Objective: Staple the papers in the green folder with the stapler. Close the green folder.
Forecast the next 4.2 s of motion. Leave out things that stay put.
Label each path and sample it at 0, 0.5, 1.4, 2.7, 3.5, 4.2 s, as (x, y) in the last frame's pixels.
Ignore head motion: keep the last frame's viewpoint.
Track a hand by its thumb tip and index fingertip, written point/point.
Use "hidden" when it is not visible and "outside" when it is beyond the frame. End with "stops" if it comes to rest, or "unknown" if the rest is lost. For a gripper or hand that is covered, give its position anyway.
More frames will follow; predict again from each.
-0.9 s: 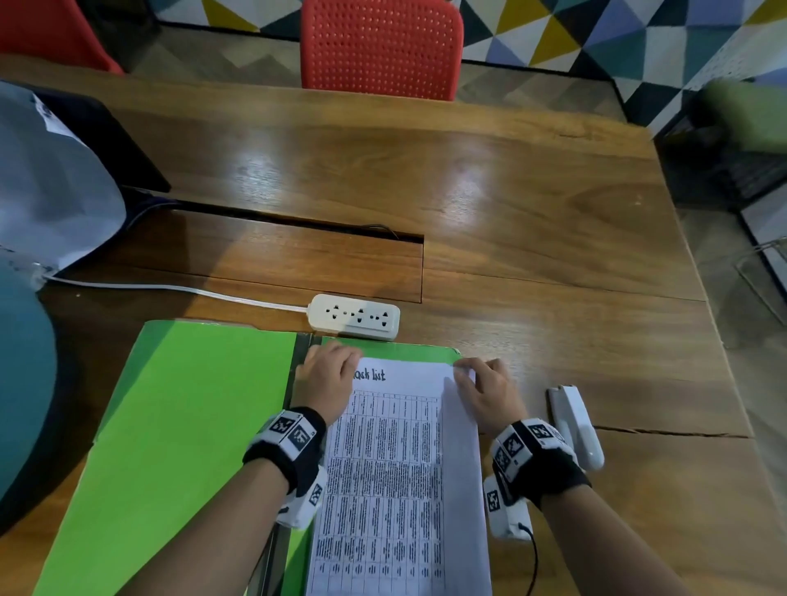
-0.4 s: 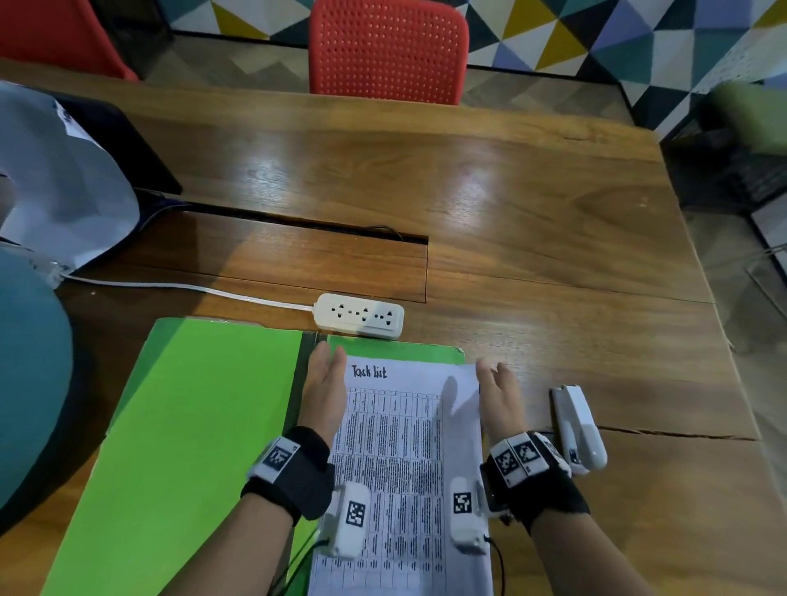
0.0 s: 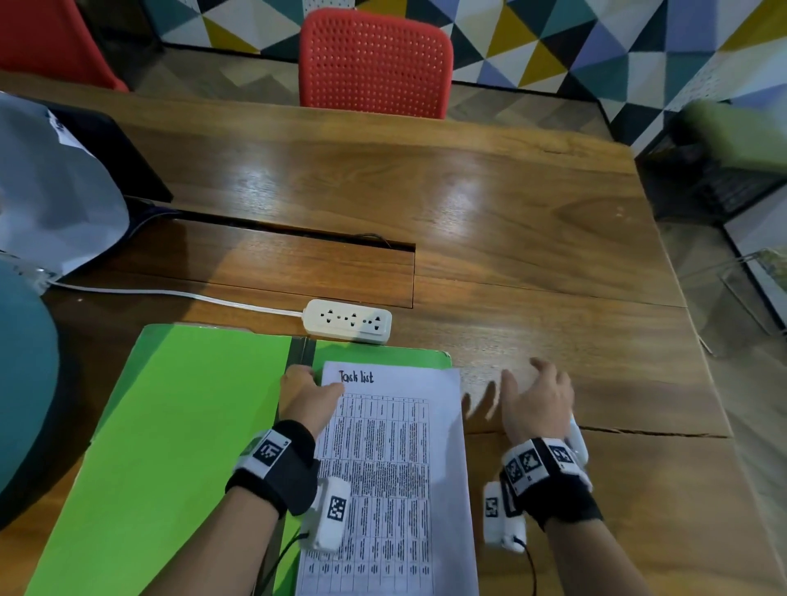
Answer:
white stapler: (577, 440) (549, 407) (393, 352) (547, 420) stops
stack of printed papers: (389, 479) (391, 480) (382, 507) (387, 500) (387, 500) hidden
green folder: (240, 461) (240, 461) (240, 461) (240, 461) (242, 525) (392, 519)
left hand: (340, 387)/(326, 378) (343, 376)/(333, 375) (370, 387)/(360, 387) (129, 454)/(83, 439) (91, 454)/(111, 465) (318, 493)/(320, 488)
right hand: (505, 372)/(532, 363) (537, 414)/(566, 413) (384, 323)/(386, 329) (497, 430)/(505, 431) (458, 484)/(466, 476) (499, 469)/(470, 498)

